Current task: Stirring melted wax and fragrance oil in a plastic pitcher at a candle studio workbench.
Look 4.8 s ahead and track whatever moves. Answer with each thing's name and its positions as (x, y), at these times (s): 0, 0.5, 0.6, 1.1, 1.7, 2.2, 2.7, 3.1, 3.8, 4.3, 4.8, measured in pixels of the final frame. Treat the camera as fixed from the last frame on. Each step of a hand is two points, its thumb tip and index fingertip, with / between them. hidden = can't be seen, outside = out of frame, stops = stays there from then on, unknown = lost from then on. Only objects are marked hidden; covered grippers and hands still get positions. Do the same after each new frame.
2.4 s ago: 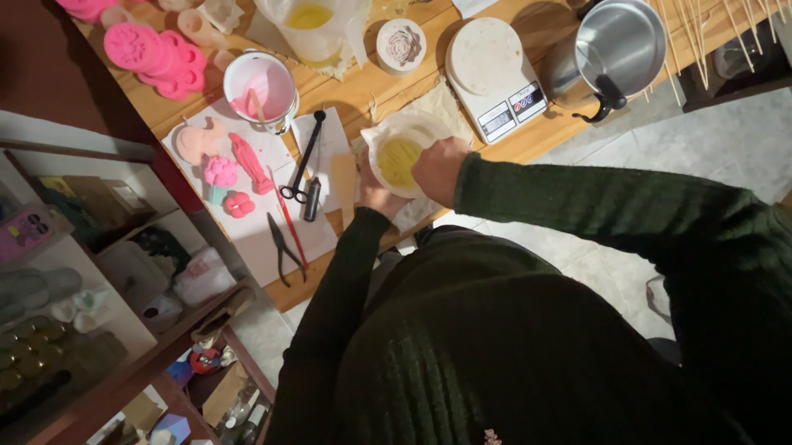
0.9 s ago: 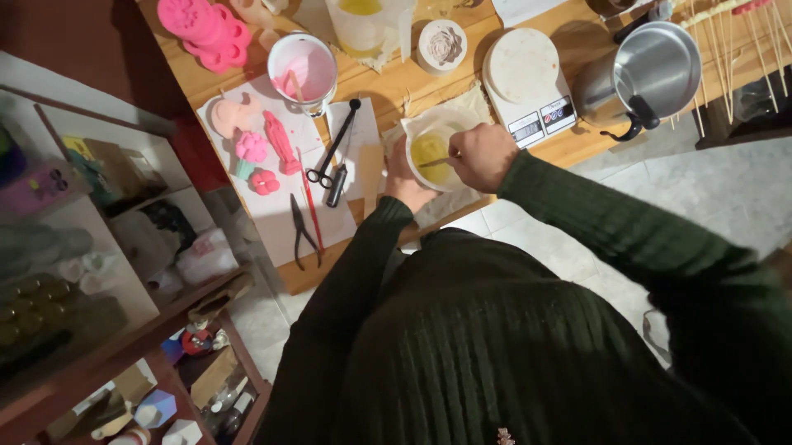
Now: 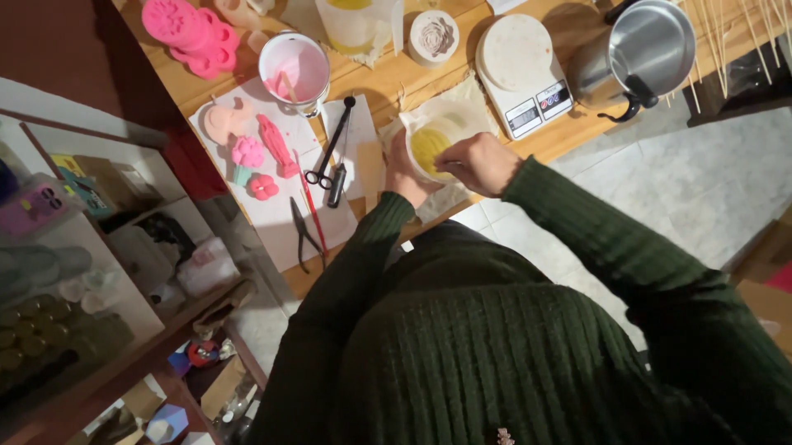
translucent plastic pitcher: (439, 140) (434, 144) (433, 144) (420, 166) (420, 184) (423, 181) (420, 182) (412, 186) (405, 191) (401, 192) (407, 186)
metal table knife: (445, 164) (434, 166) (436, 172) (430, 169) (428, 176) (426, 174) (431, 176) (444, 142) (421, 143) (421, 151) (430, 158)
left hand: (455, 176)/(414, 122) (442, 180)/(413, 128) (439, 181)/(416, 135) (383, 148)/(411, 147) (390, 168)/(404, 158) (403, 164)/(411, 160) (406, 182)/(412, 161) (371, 167)/(401, 165) (374, 172)/(397, 168) (364, 173)/(394, 172) (373, 173)/(397, 166)
right hand: (439, 168)/(438, 166) (425, 165)/(421, 161) (428, 174)/(426, 173) (419, 169)/(420, 169) (442, 200)/(428, 192) (437, 196)/(427, 193) (432, 184)/(430, 181) (445, 133)/(446, 139) (423, 131)/(425, 133) (416, 145)/(421, 146) (426, 148)/(431, 148)

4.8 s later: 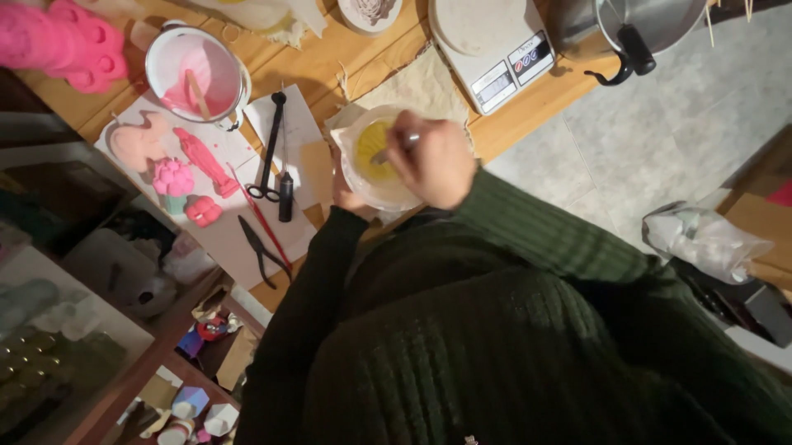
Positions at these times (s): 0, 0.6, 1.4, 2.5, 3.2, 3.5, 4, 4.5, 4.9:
translucent plastic pitcher: (381, 157) (389, 223) (418, 287) (430, 292) (428, 293) (429, 292) (432, 294) (435, 297) (438, 301)
metal table knife: (391, 151) (444, 209) (487, 234) (502, 259) (506, 252) (511, 265) (528, 267) (544, 275) (543, 286)
left hand: (340, 150)/(367, 135) (489, 155)/(448, 79) (341, 294)/(412, 263) (349, 292)/(426, 259) (349, 291)/(423, 260) (349, 296)/(422, 260) (351, 301)/(424, 260) (351, 305)/(427, 262) (351, 314)/(431, 261)
right hand: (385, 139)/(391, 138) (463, 228)/(459, 210) (508, 259)/(493, 248) (522, 278)/(513, 276) (530, 271)/(521, 266) (534, 287)/(530, 284) (559, 294)/(552, 290) (583, 302)/(572, 296) (573, 309)/(567, 300)

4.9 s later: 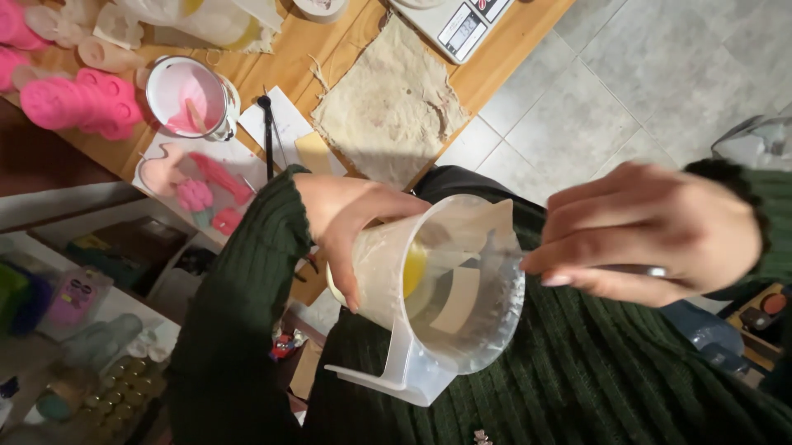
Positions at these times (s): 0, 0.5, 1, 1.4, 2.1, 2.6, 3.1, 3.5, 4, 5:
translucent plastic pitcher: (432, 284) (403, 252) (387, 168) (403, 113) (409, 101) (418, 100) (409, 99) stops
metal table knife: (520, 258) (441, 229) (404, 162) (400, 110) (404, 127) (402, 115) (408, 120) (405, 123) (402, 119) (407, 117)
left hand: (346, 307)/(423, 244) (338, 288)/(415, 162) (371, 201)/(379, 108) (375, 110)/(377, 89) (369, 114)/(395, 88) (418, 115)/(385, 94) (367, 112)/(395, 82) (363, 115)/(391, 83) (363, 111)/(386, 83) (401, 115)/(376, 91)
right hand: (554, 279)/(547, 271) (468, 251)/(462, 238) (396, 173)/(399, 154) (405, 135)/(411, 117) (404, 149)/(408, 138) (401, 126)/(399, 116) (413, 136)/(412, 125) (415, 141)/(412, 132) (409, 134)/(403, 126) (413, 132)/(408, 126)

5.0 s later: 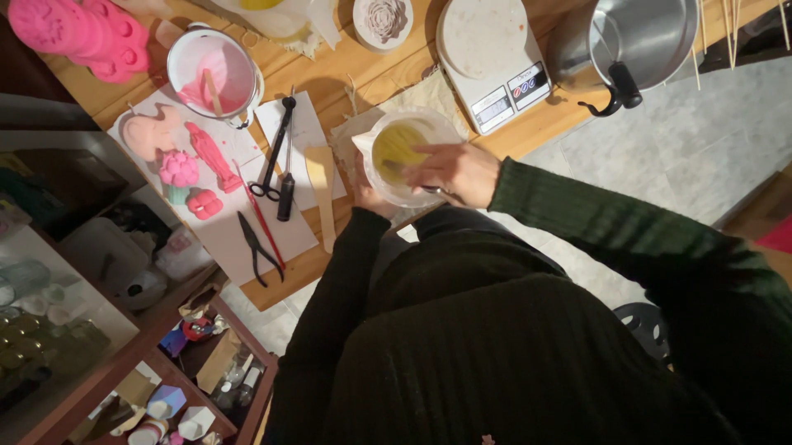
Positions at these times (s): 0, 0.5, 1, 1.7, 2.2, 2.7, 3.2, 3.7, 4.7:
metal table knife: (413, 177) (411, 180) (411, 155) (419, 174) (403, 142) (402, 144) (401, 149) (399, 153) (406, 164)
left hand: (393, 167)/(377, 140) (382, 157)/(380, 134) (363, 145)/(394, 130) (359, 148)/(391, 135) (356, 148)/(375, 133) (381, 156)/(387, 138) (365, 153)/(381, 138) (395, 158)/(382, 142) (359, 149)/(373, 140)
right hand: (417, 193)/(410, 185) (421, 199)/(413, 189) (412, 175)/(408, 162) (418, 180)/(419, 171) (403, 135)/(413, 128) (400, 137)/(410, 130) (400, 141)/(409, 133) (398, 146)/(404, 137) (399, 167)/(402, 162)

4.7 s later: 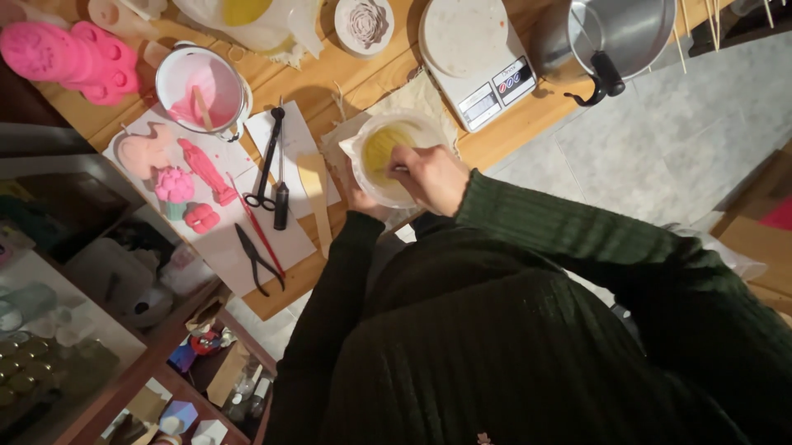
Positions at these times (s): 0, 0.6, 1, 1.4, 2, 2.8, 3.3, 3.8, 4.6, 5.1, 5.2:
translucent plastic pitcher: (395, 156) (393, 151) (397, 152) (399, 150) (400, 148) (425, 161) (432, 177) (433, 178) (440, 173) (441, 167) (433, 171)
metal table knife: (398, 169) (392, 155) (402, 145) (407, 141) (407, 157) (432, 160) (454, 196) (446, 197) (467, 191) (470, 177) (465, 171)
left hand: (353, 156)/(366, 147) (344, 151)/(373, 135) (397, 163)/(377, 140) (418, 172)/(374, 140) (413, 169)/(376, 141) (424, 158)/(394, 128) (408, 165)/(395, 139) (408, 166)/(398, 142) (428, 166)/(408, 137) (435, 167)/(411, 129) (426, 166)/(407, 127)
right hand: (391, 173)/(394, 168) (393, 155)/(393, 154) (399, 146)/(401, 143) (406, 142)/(407, 140) (406, 157)/(406, 155) (442, 180)/(431, 171) (448, 199)/(447, 192) (452, 204)/(451, 199) (476, 210)/(466, 205) (483, 200)/(466, 194) (478, 197)/(459, 189)

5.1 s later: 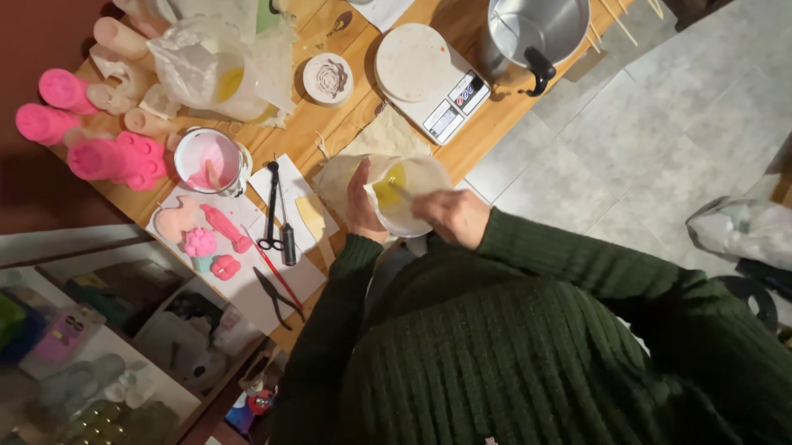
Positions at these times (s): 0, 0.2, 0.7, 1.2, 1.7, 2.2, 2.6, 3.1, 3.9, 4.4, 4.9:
metal table knife: (410, 198) (404, 193) (398, 209) (393, 196) (389, 211) (396, 208) (393, 210) (395, 206) (403, 217) (403, 192) (408, 213)
right hand: (423, 215)/(412, 212) (418, 214)/(405, 210) (410, 225)/(402, 222) (402, 217)/(393, 215) (400, 225)/(392, 223) (404, 222)/(395, 215) (403, 223)/(394, 218) (406, 221)/(398, 216) (408, 222)/(407, 218) (413, 210)/(400, 206) (414, 219)/(412, 215)

